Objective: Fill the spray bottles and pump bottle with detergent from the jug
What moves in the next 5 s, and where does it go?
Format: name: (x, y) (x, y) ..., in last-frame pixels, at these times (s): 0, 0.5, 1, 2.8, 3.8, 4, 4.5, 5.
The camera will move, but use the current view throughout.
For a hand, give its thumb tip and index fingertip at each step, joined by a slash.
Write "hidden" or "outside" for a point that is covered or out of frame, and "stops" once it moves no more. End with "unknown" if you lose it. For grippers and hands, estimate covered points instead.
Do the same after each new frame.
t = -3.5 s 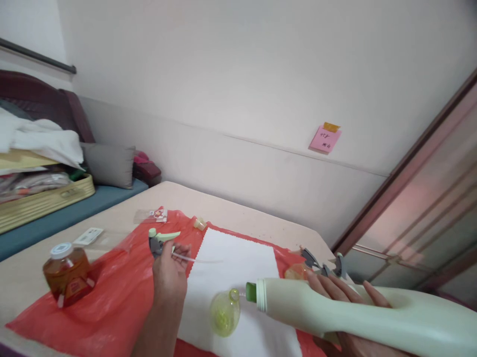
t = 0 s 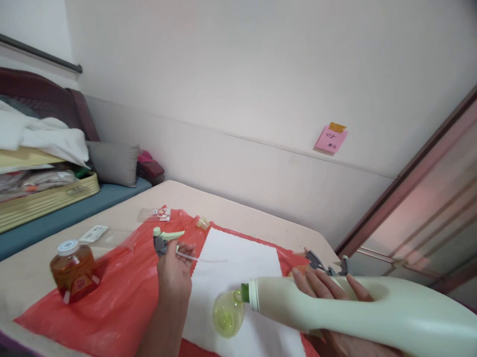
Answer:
pale green detergent jug: (369, 312) (369, 307) (365, 303) (307, 300) (271, 262) stops
clear yellow-green spray bottle: (228, 313) (228, 313) (228, 313) (228, 313) (228, 313) (232, 312) (255, 295) (255, 314)
grey and green spray head with tube: (164, 241) (164, 241) (164, 241) (167, 241) (216, 248) (236, 259) (225, 250) (229, 251)
left hand: (177, 239)/(180, 244) (177, 239)/(179, 244) (177, 239)/(179, 244) (180, 239)/(182, 244) (227, 248)/(228, 258) (242, 265)/(243, 272) (240, 255)/(241, 262) (241, 259)/(239, 268)
right hand: (324, 305)/(290, 279) (316, 305)/(289, 278) (318, 301)/(284, 277) (304, 287)/(305, 290) (240, 329)/(254, 298) (228, 337)/(239, 290) (244, 316)/(255, 285) (262, 292)/(235, 299)

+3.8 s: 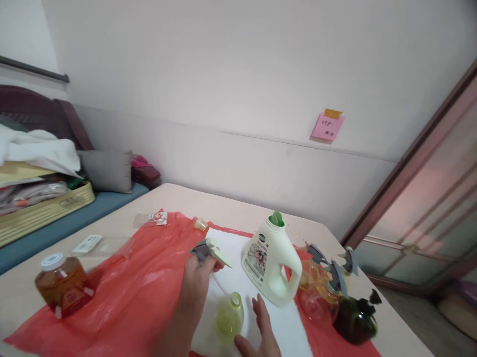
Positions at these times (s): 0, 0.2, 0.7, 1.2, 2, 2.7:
clear yellow-green spray bottle: (230, 316) (231, 315) (251, 298) (253, 320) (239, 304) (266, 338)
grey and green spray head with tube: (206, 251) (230, 260) (217, 252) (222, 253) (207, 249) (261, 294)
left hand: (218, 250)/(220, 261) (236, 267)/(237, 274) (234, 256)/(235, 263) (236, 260)/(234, 270) (221, 254)/(219, 261) (271, 299)/(269, 302)
right hand: (241, 333)/(256, 298) (229, 342)/(239, 291) (243, 320)/(254, 286) (260, 293)/(233, 303) (257, 294)/(220, 309) (232, 339)/(241, 299)

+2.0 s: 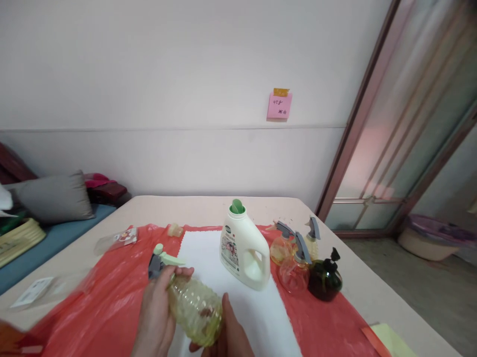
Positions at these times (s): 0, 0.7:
clear yellow-green spray bottle: (195, 309) (226, 335)
grey and green spray head with tube: (159, 262) (222, 290)
left hand: (176, 262)/(176, 269) (230, 293)/(231, 296)
right hand: (224, 290)/(192, 317) (207, 343)/(214, 298)

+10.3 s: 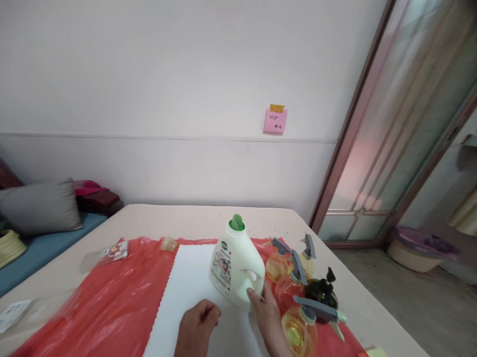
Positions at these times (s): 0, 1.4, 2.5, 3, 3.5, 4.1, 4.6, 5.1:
left hand: (217, 305)/(218, 317) (197, 297)/(192, 289) (208, 300)/(206, 296) (229, 316)/(227, 313) (243, 341)/(218, 294) (249, 339)/(217, 291) (251, 347)/(234, 300) outside/(254, 344)

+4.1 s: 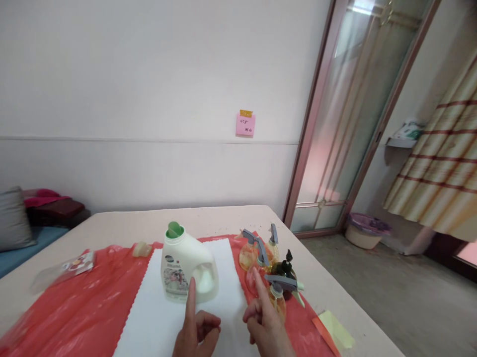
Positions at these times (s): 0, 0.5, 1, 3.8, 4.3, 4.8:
clear yellow-green spray bottle: (277, 306) (277, 306) (265, 311) (130, 346) (160, 333) (186, 284)
grey and green spray head with tube: (285, 285) (285, 285) (282, 284) (100, 302) (68, 315) (16, 319)
left hand: (214, 321)/(189, 285) (218, 328)/(206, 292) (216, 345)/(223, 328) (142, 290)/(147, 288) (115, 288)/(128, 286) (80, 293)/(94, 290)
right hand: (251, 321)/(257, 273) (255, 311)/(252, 311) (268, 307)/(264, 282) (193, 319)/(174, 324) (200, 324)/(193, 307) (230, 278)/(226, 270)

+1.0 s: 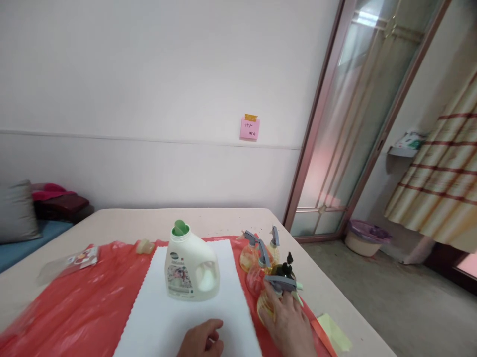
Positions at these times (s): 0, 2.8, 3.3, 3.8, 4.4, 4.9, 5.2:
clear yellow-green spray bottle: (268, 307) (154, 327) (174, 321) (198, 276) (186, 222) (177, 210) (163, 206)
grey and green spray head with tube: (283, 284) (120, 290) (90, 300) (41, 303) (66, 286) (54, 290) (46, 293)
left hand: (218, 342)/(224, 326) (151, 283)/(154, 282) (125, 281)/(136, 280) (91, 284)/(103, 283) (113, 274)/(120, 274) (110, 272)/(119, 274) (105, 272)/(119, 275)
right hand: (269, 307)/(265, 283) (197, 315)/(178, 319) (203, 319)/(196, 304) (234, 276)/(229, 269) (217, 219)/(220, 214) (199, 205)/(208, 197) (186, 201)/(196, 192)

